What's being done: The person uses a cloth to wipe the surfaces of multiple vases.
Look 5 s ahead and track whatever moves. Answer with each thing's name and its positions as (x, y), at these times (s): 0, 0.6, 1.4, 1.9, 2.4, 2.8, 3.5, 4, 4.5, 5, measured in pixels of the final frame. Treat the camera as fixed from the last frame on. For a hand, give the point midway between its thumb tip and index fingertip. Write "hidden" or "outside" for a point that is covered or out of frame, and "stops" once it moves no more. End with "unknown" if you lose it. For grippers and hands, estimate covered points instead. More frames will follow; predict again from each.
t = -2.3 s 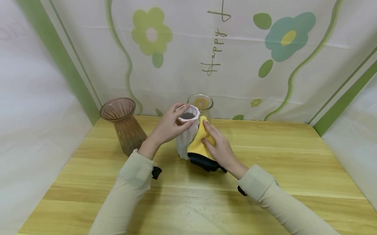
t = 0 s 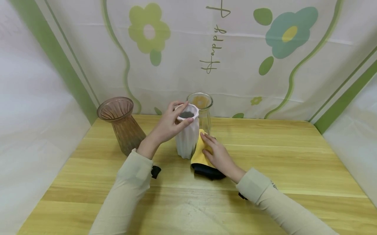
yellow and black cloth: (203, 157) (201, 146) (203, 157) (202, 150) (203, 147) (204, 158) (203, 145) (203, 152) (202, 152) (200, 145)
right hand: (201, 142) (202, 131) (201, 142) (201, 134) (202, 132) (202, 142) (203, 131) (202, 137) (202, 137) (200, 130)

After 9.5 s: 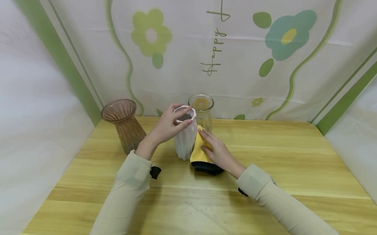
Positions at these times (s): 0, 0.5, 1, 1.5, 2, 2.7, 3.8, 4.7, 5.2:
yellow and black cloth: (202, 153) (198, 145) (201, 155) (199, 146) (199, 149) (199, 148) (200, 150) (202, 155) (198, 147)

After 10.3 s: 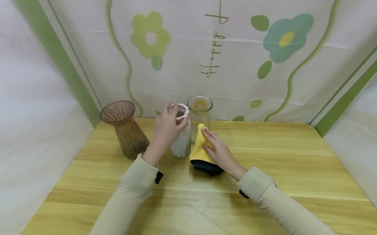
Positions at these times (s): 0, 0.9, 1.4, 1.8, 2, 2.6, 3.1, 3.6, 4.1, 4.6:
pink and white faceted vase: (181, 133) (177, 127) (174, 123) (172, 121) (171, 120) stops
left hand: (182, 110) (175, 105) (171, 101) (170, 99) (170, 99) (166, 90) (136, 91) (118, 101) (118, 108) (118, 109)

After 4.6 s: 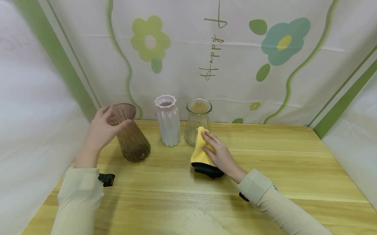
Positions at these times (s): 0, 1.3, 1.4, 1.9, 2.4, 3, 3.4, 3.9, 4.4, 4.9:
yellow and black cloth: (203, 153) (198, 150) (198, 150) (194, 152) (195, 154) (199, 153) (199, 153) (204, 158) (211, 164) (210, 163)
brown ribbed glass vase: (130, 134) (155, 141) (157, 141) (168, 142) (180, 141) (187, 140) stops
left hand: (118, 111) (149, 119) (152, 120) (165, 120) (181, 121) (190, 120) stops
right hand: (203, 142) (197, 137) (197, 137) (193, 139) (195, 139) (200, 138) (200, 139) (203, 146) (205, 153) (205, 151)

